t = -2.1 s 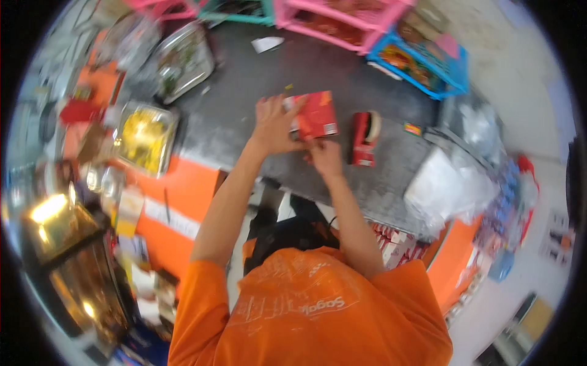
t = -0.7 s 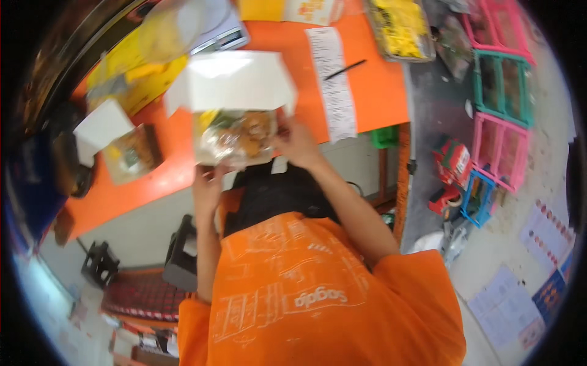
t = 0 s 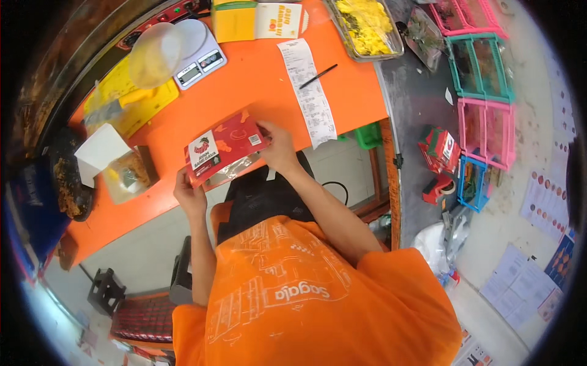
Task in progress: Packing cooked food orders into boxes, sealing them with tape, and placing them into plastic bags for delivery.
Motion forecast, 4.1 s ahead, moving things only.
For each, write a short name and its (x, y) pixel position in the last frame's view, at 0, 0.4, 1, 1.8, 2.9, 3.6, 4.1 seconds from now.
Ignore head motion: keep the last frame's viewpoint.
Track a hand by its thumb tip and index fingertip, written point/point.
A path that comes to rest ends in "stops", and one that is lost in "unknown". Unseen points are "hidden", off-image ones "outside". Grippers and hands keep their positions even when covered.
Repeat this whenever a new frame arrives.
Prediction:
red printed meal box: (225, 149) (232, 154) (228, 153) (263, 118) (252, 129) (423, 183) (425, 173)
left hand: (200, 173)/(193, 161) (213, 166)/(180, 149) (223, 176)/(220, 142) (257, 136)/(246, 98) (248, 154)/(232, 107) (410, 188)/(435, 172) (411, 181)/(428, 174)
right hand: (248, 137)/(251, 119) (257, 138)/(264, 128) (251, 161)/(228, 146) (360, 164)/(365, 154) (347, 170)/(348, 162) (425, 195)/(419, 186) (433, 198)/(426, 198)

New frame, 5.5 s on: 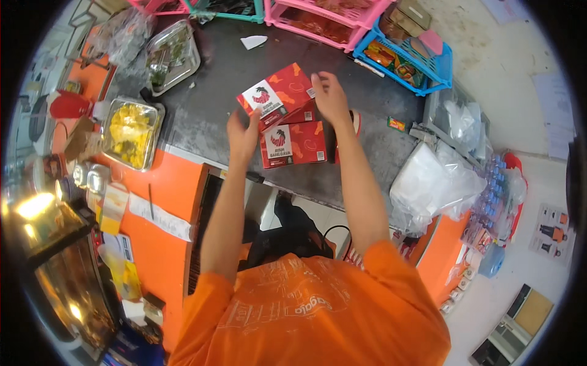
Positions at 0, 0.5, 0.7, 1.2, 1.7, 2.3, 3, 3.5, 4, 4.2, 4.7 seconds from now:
red printed meal box: (147, 311) (147, 311) (147, 311) (158, 302) (156, 304) (158, 302) (163, 300) (163, 295) (180, 266) (255, 195) (296, 147)
red printed meal box: (293, 116) (293, 116) (293, 116) (293, 116) (293, 116) (293, 116) (293, 116) (293, 116) (293, 116) (293, 116) (275, 126)
left hand: (259, 114)/(246, 109) (256, 108)/(244, 104) (195, 227)/(185, 220) (171, 310)/(166, 311) (162, 303)/(156, 301) (171, 306)/(169, 298) (182, 295)/(162, 286) (188, 299)/(165, 286) (195, 276)/(169, 251) (251, 209)/(238, 169) (288, 168)/(302, 140)
right hand: (314, 80)/(317, 82) (315, 82)/(315, 87) (285, 121)/(291, 116) (166, 304)/(161, 291) (157, 270)/(154, 263) (162, 273)/(163, 269) (187, 289)/(164, 285) (191, 293)/(172, 288) (341, 163)/(348, 160) (343, 143)/(340, 144) (302, 170)/(301, 175)

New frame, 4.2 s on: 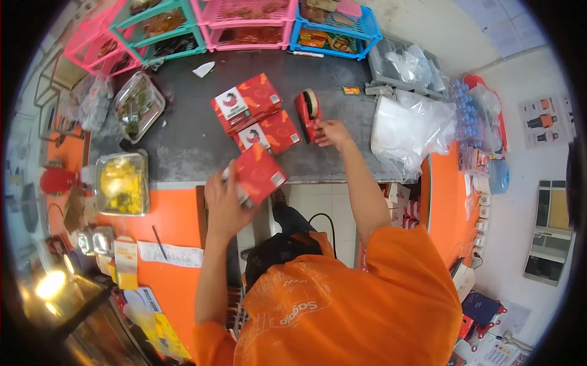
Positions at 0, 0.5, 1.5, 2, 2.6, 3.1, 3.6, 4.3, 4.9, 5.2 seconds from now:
red printed meal box: (246, 101) (246, 101) (215, 122) stops
red printed meal box: (254, 176) (277, 126) (254, 108) stops
red printed meal box: (252, 120) (244, 130) (224, 154) stops
long white paper receipt: (171, 254) (171, 254) (171, 254) (171, 254) (177, 249) (150, 266) (193, 190) (279, 148) (259, 141) (259, 141)
left hand: (255, 200)/(232, 163) (277, 154)/(281, 124) (220, 131)/(218, 133) (180, 159)/(172, 156) (153, 249)/(156, 257) (129, 269)/(126, 268) (203, 198)/(205, 191) (288, 208)/(286, 204) (340, 180)/(336, 162) (400, 184)/(401, 169)
right hand: (318, 121)/(316, 124) (290, 152)/(291, 159) (260, 92)/(263, 105) (324, 131)/(320, 135) (291, 174)/(294, 171) (240, 178)/(238, 176) (186, 153)/(187, 149) (263, 90)/(279, 80) (397, 174)/(396, 177) (441, 128)/(441, 130)

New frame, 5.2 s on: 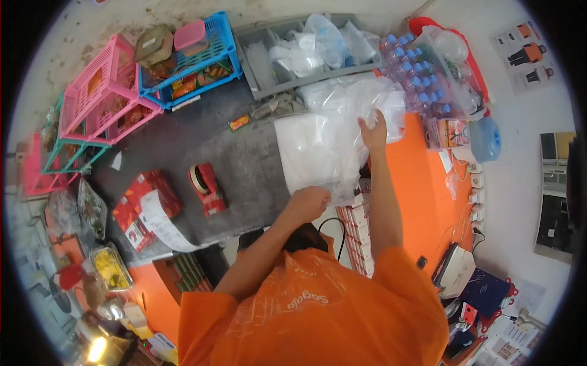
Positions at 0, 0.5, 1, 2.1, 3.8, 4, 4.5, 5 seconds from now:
large clear plastic bag: (326, 169) (309, 141) (323, 161) (290, 198) (244, 268) (256, 264) (263, 242) (289, 260)
clear plastic packaging sleeve: (353, 110) (342, 104) (225, 118) stops
left hand: (322, 212)/(324, 191) (228, 137)/(234, 135) (300, 144)/(275, 135) (250, 231)/(246, 221) (204, 313)/(203, 313) (233, 311)/(217, 308) (246, 333)/(243, 331) (253, 309)/(251, 307)
right hand: (369, 114)/(372, 115) (354, 118)/(351, 118) (312, 134)/(313, 130) (266, 210)/(273, 206) (276, 279)/(283, 278) (257, 273)/(257, 273) (309, 269)/(307, 264) (314, 300)/(308, 298)

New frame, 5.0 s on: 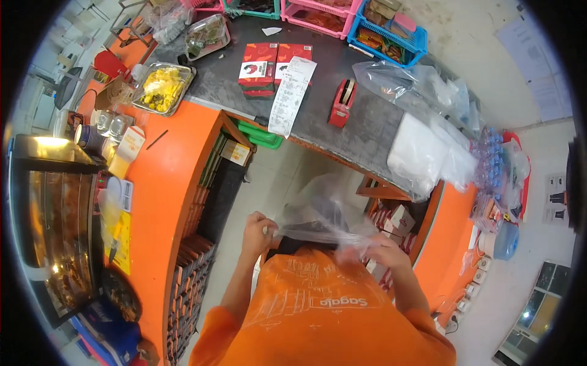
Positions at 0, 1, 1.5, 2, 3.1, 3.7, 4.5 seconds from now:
large clear plastic bag: (326, 218) (383, 199) (348, 128) (345, 153) (343, 154) (343, 154) (346, 137)
thin clear plastic gloves: hidden hidden (436, 88) (436, 88) (420, 73) (402, 92) (364, 136)
left hand: (272, 224)/(275, 220) (325, 154)/(339, 149) (352, 94)/(351, 84) (367, 142)/(365, 130) (427, 61)/(423, 71) (396, 75)/(395, 84) (371, 141)/(361, 138)
right hand: (361, 244)/(356, 241) (464, 184)/(459, 177) (380, 138)/(383, 120) (395, 139)/(392, 126) (450, 103)/(451, 98) (430, 84)/(427, 90) (444, 90)/(442, 89)

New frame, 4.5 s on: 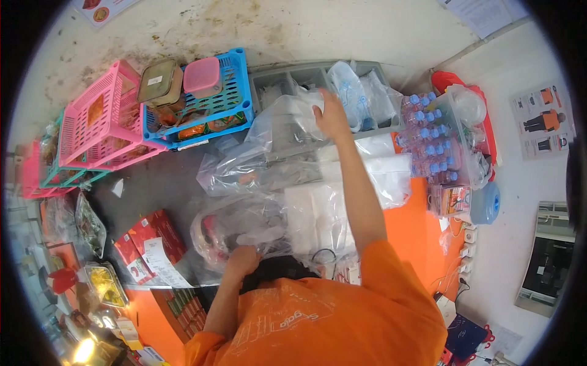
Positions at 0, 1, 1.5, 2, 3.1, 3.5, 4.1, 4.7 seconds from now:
red printed meal box: (154, 239) (154, 239) (154, 239) (154, 239) (154, 239) (154, 239) (154, 239) (167, 234)
large clear plastic bag: (249, 229) (262, 229) (262, 229) (262, 229) (242, 225) (236, 235) (233, 215) (175, 256)
thin clear plastic gloves: (307, 110) (287, 103) (306, 102) (286, 107) hidden hidden hidden hidden
left hand: (265, 246)/(256, 244) (281, 102)/(271, 108) (309, 118)/(300, 114) (260, 122)/(258, 130) (273, 242)/(267, 239) (214, 251)/(201, 248) (220, 231)/(219, 226) (136, 247)/(143, 243)
right hand: (317, 108)/(316, 106) (299, 118)/(301, 112) (298, 115)/(307, 122) (320, 98)/(327, 103) (273, 164)/(277, 146) (263, 241)/(256, 221) (246, 225)/(238, 206) (169, 234)/(178, 227)

